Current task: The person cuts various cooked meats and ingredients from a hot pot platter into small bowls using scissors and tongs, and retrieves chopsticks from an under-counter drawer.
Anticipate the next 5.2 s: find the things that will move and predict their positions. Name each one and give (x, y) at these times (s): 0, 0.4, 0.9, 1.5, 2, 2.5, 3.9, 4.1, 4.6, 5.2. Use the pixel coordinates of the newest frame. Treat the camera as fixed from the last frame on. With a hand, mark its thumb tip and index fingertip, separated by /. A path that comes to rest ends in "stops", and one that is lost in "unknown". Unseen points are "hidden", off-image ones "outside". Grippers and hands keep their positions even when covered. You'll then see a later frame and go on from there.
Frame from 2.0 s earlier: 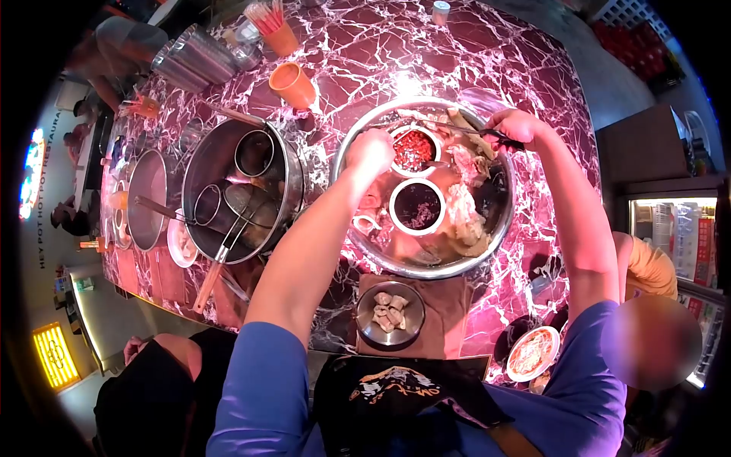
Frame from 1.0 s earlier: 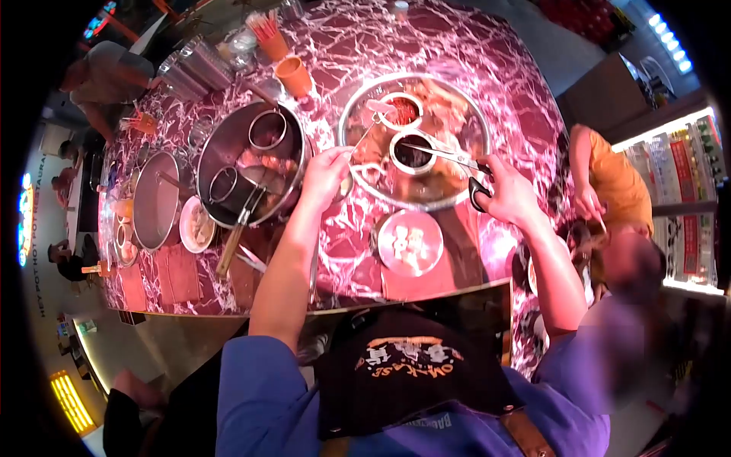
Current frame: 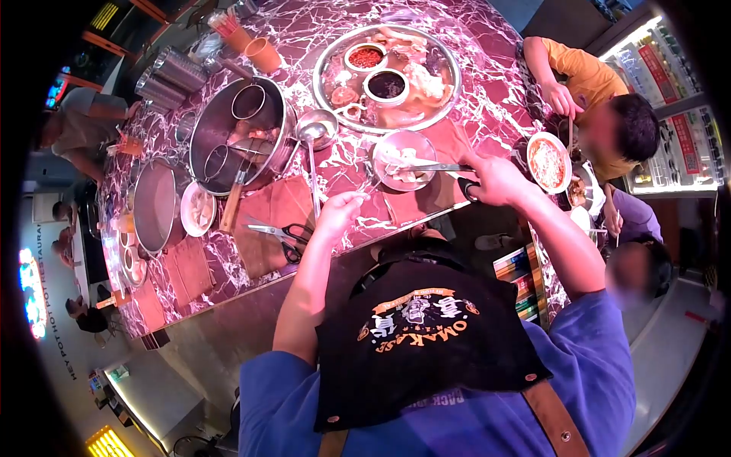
black-handled kitchen scissors: (450, 168) (447, 165) (433, 159) (439, 37) (440, 29) (448, 37) (422, 28) (420, 33) (419, 38) (427, 39)
thin metal tongs: (370, 186) (372, 184) (376, 173) (344, 93) (366, 69) (383, 52) hidden hidden (353, 35) hidden
long pale rib bone: hidden hidden hidden hidden (421, 37) (416, 48) (411, 54) stops
left hand: (360, 199)/(367, 198) (363, 195)/(367, 194) (359, 176)/(361, 177) (328, 105)/(331, 102) (351, 44)/(353, 46) (374, 53)/(376, 54) (359, 44)/(360, 47) (353, 51)/(352, 52) (342, 42)/(343, 41) (374, 38)/(372, 41)
right hand: (476, 187)/(468, 164) (468, 183)/(466, 164) (467, 169)/(454, 154) (456, 51)/(455, 41) (457, 29)/(453, 28) (472, 35)/(466, 31) (441, 33)/(436, 27) (441, 39)/(435, 33) (431, 48)/(434, 41) (436, 48)/(438, 40)

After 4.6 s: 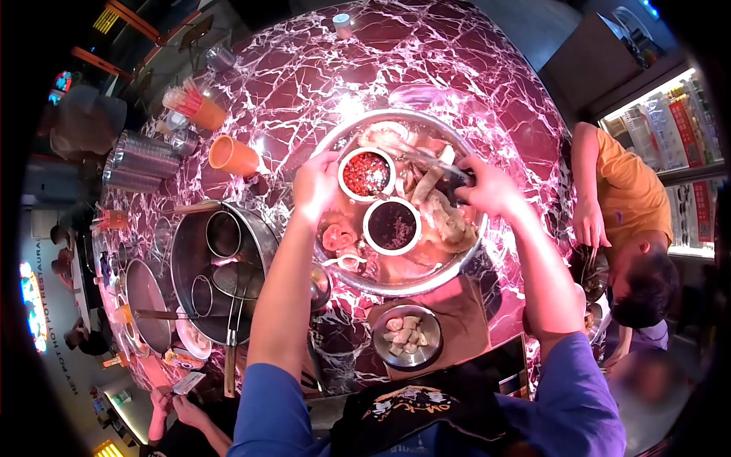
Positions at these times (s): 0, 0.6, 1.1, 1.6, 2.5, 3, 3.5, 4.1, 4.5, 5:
black-handled kitchen scissors: (443, 167) (453, 160) (463, 157) (456, 151) (429, 159) (422, 163) (439, 251) (432, 364) (440, 366) (434, 367)
thin metal tongs: (348, 146) hidden hidden hidden (362, 124) (352, 128) (353, 238) (367, 377) (374, 381) (378, 377)
long strip of cooked intestine: hidden hidden hidden (389, 137) (382, 103) (373, 106) (378, 212) (387, 364) (392, 370) (393, 365)
left hand: (332, 162)/(334, 156) (379, 157)/(375, 159) (368, 161)/(369, 157) (368, 156)/(373, 153) (349, 138)/(351, 132) (339, 147)/(341, 138) (340, 261)/(345, 244) (358, 390)/(362, 375) (366, 394)/(368, 380) (368, 389)/(370, 377)
right hand: (459, 192)/(464, 170) (464, 181)/(468, 159) (475, 181)/(483, 159) (474, 169)/(470, 151) (439, 182)/(446, 150) (439, 182)/(439, 159) (449, 287)/(463, 250) (446, 384)/(449, 366) (457, 387)/(458, 370) (442, 388)/(450, 369)

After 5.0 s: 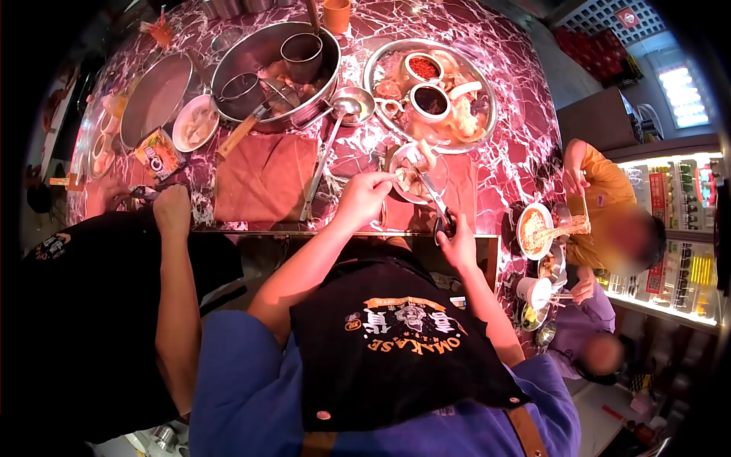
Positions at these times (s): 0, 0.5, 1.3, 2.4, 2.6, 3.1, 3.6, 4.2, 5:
black-handled kitchen scissors: (439, 206) (445, 206) (458, 210) (454, 203) (455, 205) (468, 206) (463, 205) (304, 342) (143, 347)
thin metal tongs: (403, 171) (399, 178) (392, 177) (397, 173) (396, 172) (381, 175) (363, 186) (251, 344) (167, 396)
small steel bowl of cut meat: (417, 174) (417, 174) (417, 174) (417, 174) (417, 174) (418, 173) (398, 188) (278, 340) (159, 380)
long strip of cooked intestine: (426, 155) (424, 161) (417, 171) hidden hidden hidden hidden hidden hidden
left hand: (388, 183)/(391, 176) (386, 185)/(389, 177) (379, 184)/(381, 177) (385, 180)/(392, 177) (381, 179)/(385, 177) (383, 191)/(379, 190) (379, 205)/(374, 188) (277, 358)/(266, 345) (170, 391)/(166, 387)
right hand: (439, 235)/(452, 213) (447, 238)/(460, 215) (470, 234)/(475, 214) (463, 218)/(464, 208) (458, 213)/(459, 206) (480, 221)/(476, 215) (474, 219)/(466, 204) (324, 343)/(311, 332) (149, 355)/(149, 346)

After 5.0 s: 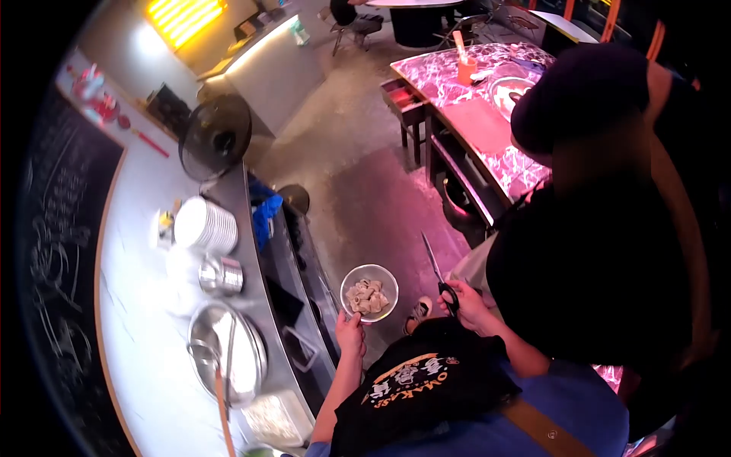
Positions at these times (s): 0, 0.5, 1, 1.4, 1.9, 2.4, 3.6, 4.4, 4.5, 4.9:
black-handled kitchen scissors: (440, 278) (472, 206) (500, 154) (514, 136) (516, 138) (545, 107) (558, 116) (547, 122) (547, 120) (553, 122)
thin metal tongs: (339, 304) (430, 126) (478, 107) (484, 103) (490, 106) (503, 103) stops
small steel bowl of cut meat: (369, 292) (451, 142) (490, 120) stops
left hand: (358, 311)/(353, 300) (435, 144)/(437, 139) (473, 111)/(477, 112) (475, 103)/(478, 102) (476, 105)/(477, 107) (490, 99)/(492, 102) stops
right hand: (444, 295)/(443, 285) (469, 228)/(475, 219) (492, 160)/(502, 157) (508, 145)/(519, 141) (509, 147)/(519, 145) (544, 112)/(549, 116) (560, 120)/(565, 122) (549, 128)/(552, 124) (548, 126)/(552, 122) (553, 126)/(558, 126)

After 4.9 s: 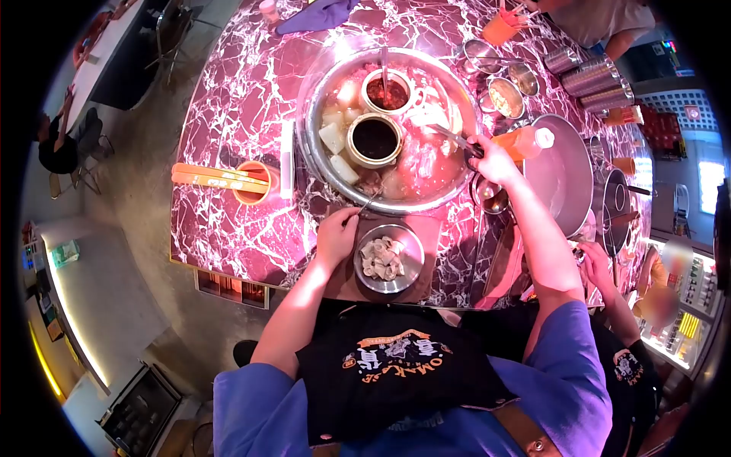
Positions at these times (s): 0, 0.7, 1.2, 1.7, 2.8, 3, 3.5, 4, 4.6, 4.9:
black-handled kitchen scissors: (459, 141) (485, 157) (438, 160) (444, 168) (441, 159) (444, 163) (430, 295) (423, 390) (457, 432) (496, 418)
thin metal tongs: (368, 203) (416, 168) (398, 201) (333, 236) (327, 242) (338, 237) (362, 236) (408, 324) (524, 397) (582, 354)
small steel bowl of cut meat: (388, 257) (388, 257) (388, 257) (388, 257) (388, 257) (388, 257) (391, 259) (417, 350) (517, 410) (579, 365)
left hand: (356, 215)/(358, 209) (404, 180)/(406, 178) (378, 215)/(382, 210) (329, 259)/(330, 251) (324, 266)/(325, 259) (327, 264)/(329, 258) (365, 261)/(370, 240) (396, 346)/(409, 331) (513, 405)/(515, 402) (573, 366)/(577, 361)
right hand: (470, 160)/(471, 142) (495, 179)/(500, 163) (452, 167)/(449, 157) (461, 191)/(456, 165) (445, 177)/(448, 167) (447, 178)/(451, 169) (433, 321)/(444, 307) (413, 400)/(424, 393) (449, 433)/(454, 432) (486, 422)/(491, 421)

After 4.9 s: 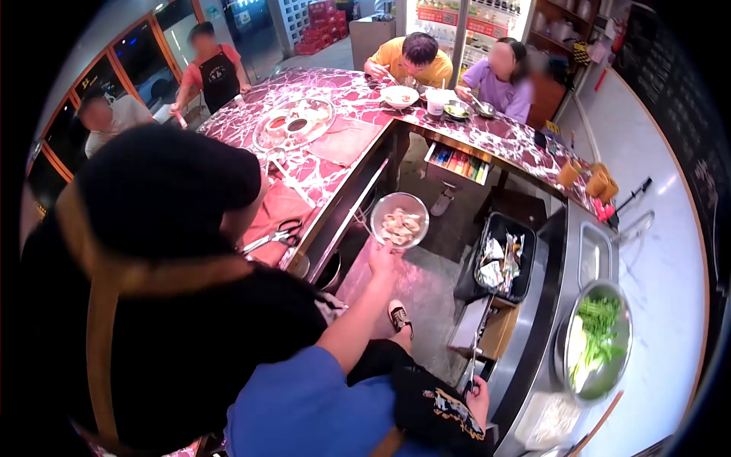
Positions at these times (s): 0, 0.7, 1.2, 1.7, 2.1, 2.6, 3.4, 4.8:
black-handled kitchen scissors: (473, 368) (354, 108) (330, 102) (333, 99) (334, 101) (340, 96) (325, 99) (322, 99)
thin metal tongs: (365, 223) (314, 156) (306, 119) (308, 118) (309, 117) (310, 117) (300, 108) (304, 114)
small steel bowl of cut meat: (400, 221) (331, 144) stops
left hand: (391, 238)/(386, 229) (322, 154)/(320, 154) (303, 123)/(303, 122) (308, 96)/(306, 98) (312, 112)/(311, 116) (308, 121)/(309, 119) (296, 113)/(298, 114) (302, 119)/(302, 117)
right hand: (463, 390)/(473, 377) (363, 114)/(362, 109) (340, 102)/(339, 104) (346, 98)/(343, 98) (350, 101)/(344, 100) (353, 99)/(349, 93) (339, 101)/(332, 96) (337, 98)/(328, 96)

